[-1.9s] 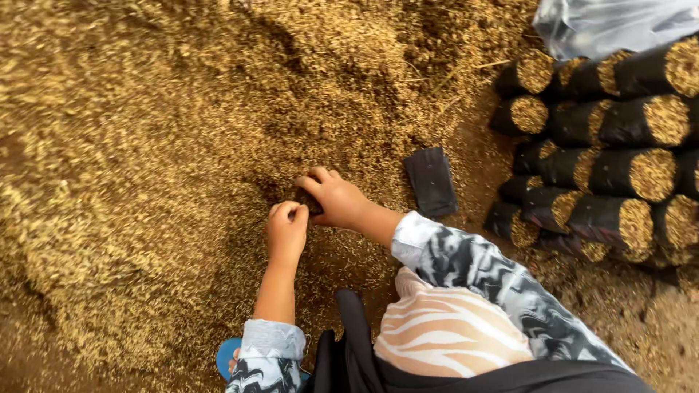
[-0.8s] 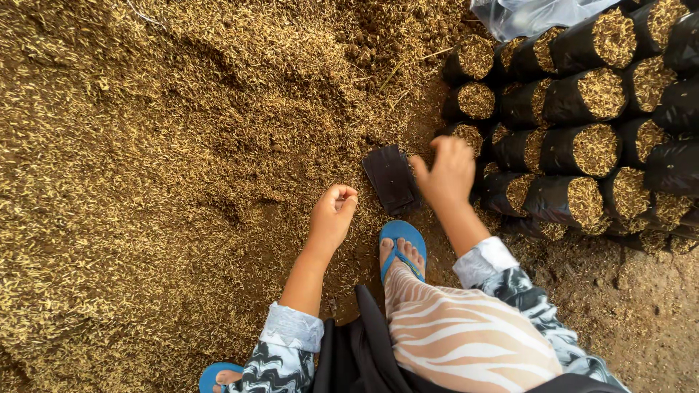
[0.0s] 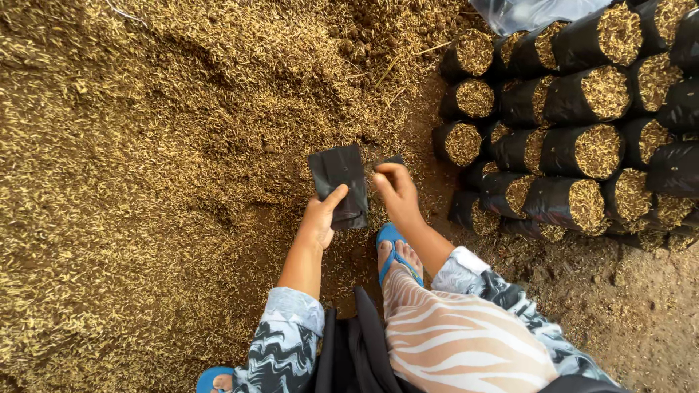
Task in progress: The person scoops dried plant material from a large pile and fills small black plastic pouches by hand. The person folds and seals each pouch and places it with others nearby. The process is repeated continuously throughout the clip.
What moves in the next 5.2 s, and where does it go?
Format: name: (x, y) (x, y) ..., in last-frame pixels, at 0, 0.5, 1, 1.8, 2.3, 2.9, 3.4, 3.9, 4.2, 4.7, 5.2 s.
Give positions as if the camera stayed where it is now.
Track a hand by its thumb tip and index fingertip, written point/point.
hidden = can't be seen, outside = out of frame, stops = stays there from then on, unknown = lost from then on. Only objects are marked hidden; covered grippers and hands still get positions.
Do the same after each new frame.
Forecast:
stack of flat black pouches: (339, 186) (318, 188) (329, 189) (294, 187) (298, 183) (302, 183) (301, 185) (296, 184) (294, 184) (295, 183) (317, 186)
left hand: (344, 189)/(347, 186) (322, 194)/(320, 188) (332, 193)/(334, 185) (295, 191)/(296, 183) (298, 188)/(300, 181) (303, 190)/(303, 181) (300, 190)/(302, 182) (295, 190)/(297, 181) (293, 189)/(295, 182) (294, 188)/(296, 180) (320, 186)/(320, 183)
right hand: (377, 180)/(380, 172) (389, 184)/(403, 169) (398, 177)/(421, 154) (368, 82)/(357, 74) (361, 102)/(344, 87) (387, 106)/(377, 92) (357, 170)/(381, 140) (349, 117)/(370, 90) (372, 112)/(391, 86) (375, 46)/(400, 15) (368, 105)/(382, 72)

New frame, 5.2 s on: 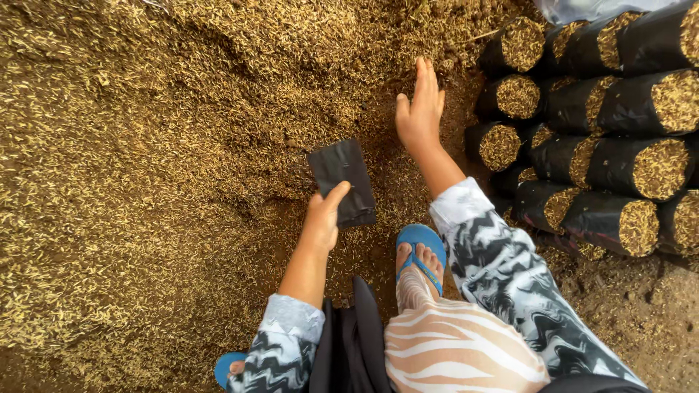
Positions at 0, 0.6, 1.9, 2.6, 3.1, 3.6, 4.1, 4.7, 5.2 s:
stack of flat black pouches: (342, 182) (407, 169) (384, 173) (378, 183) stops
single black plastic pouch: hidden hidden hidden (324, 202) (305, 232) (281, 235) (282, 230) (282, 217) (278, 216)
left hand: (345, 184)/(346, 180) (405, 182)/(380, 158) (374, 167)/(375, 168) (318, 204)/(312, 204) (282, 225)/(282, 216) (266, 245)/(261, 237) (262, 234)/(263, 228) (279, 235)/(274, 239) (272, 238)/(277, 240)
right hand: (403, 97)/(422, 62) (421, 169)/(444, 158) (407, 154)/(406, 150) (327, 195)/(338, 194) (299, 225)/(302, 225) (284, 230)/(290, 223) (291, 229)/(295, 213) (291, 208)/(292, 200) (288, 203)/(289, 198)

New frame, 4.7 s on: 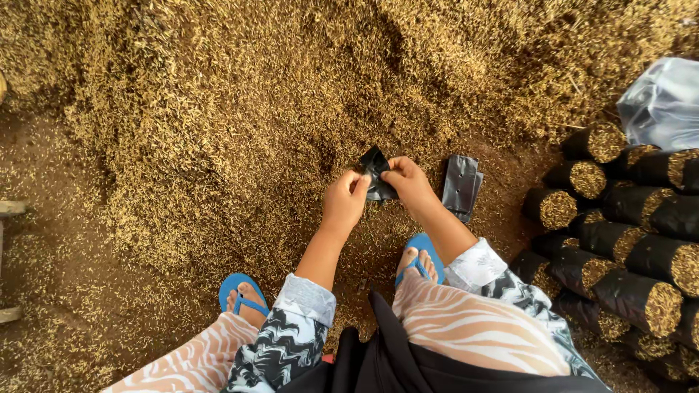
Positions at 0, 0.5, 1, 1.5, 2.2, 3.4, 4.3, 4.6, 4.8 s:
single black plastic pouch: (376, 175) (372, 173) (372, 168) (376, 159) (377, 164) (375, 152) (392, 162) (396, 155) (391, 155)
left hand: (373, 184)/(363, 188) (362, 185)/(362, 191) (358, 177)/(352, 178) (357, 173)/(349, 169) (355, 173)/(347, 163) (351, 162)/(351, 164) (367, 164)/(368, 157) (366, 179)/(370, 172) (357, 151)/(357, 153)
right hand: (383, 173)/(385, 168) (383, 168)/(383, 166) (394, 172)/(398, 157) (400, 169)/(404, 149) (395, 170)/(396, 151) (390, 168)/(390, 155) (401, 146)/(391, 155) (401, 148)/(391, 151) (380, 180)/(385, 178)

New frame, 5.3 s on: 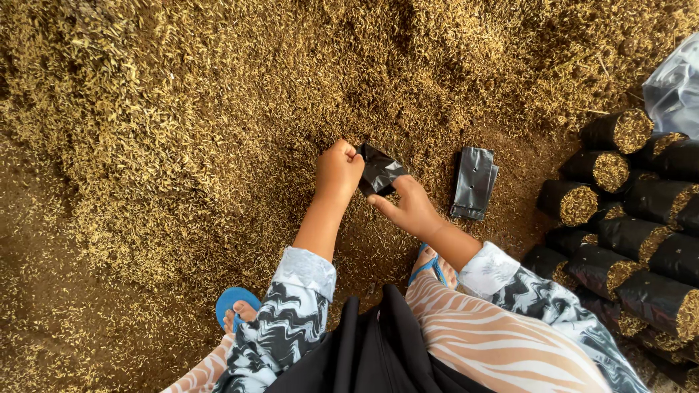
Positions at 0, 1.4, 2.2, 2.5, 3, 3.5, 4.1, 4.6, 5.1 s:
single black plastic pouch: (379, 170) (330, 174) (324, 184) (334, 189) (363, 171) stops
left hand: (358, 156)/(353, 157) (312, 172)/(306, 172) (306, 180)/(300, 182) (319, 185)/(313, 185) (347, 166)/(341, 168) (349, 165)/(343, 167) (347, 168)/(340, 168) (348, 167)/(336, 163) (349, 164)/(337, 160)
right hand: (373, 200)/(384, 183) (366, 186)/(356, 177) (360, 234)/(347, 208) (369, 187)/(361, 159) (365, 142)/(361, 109) (391, 116)/(390, 109) (373, 161)/(381, 143) (401, 133)/(423, 107) (392, 143)/(394, 132)

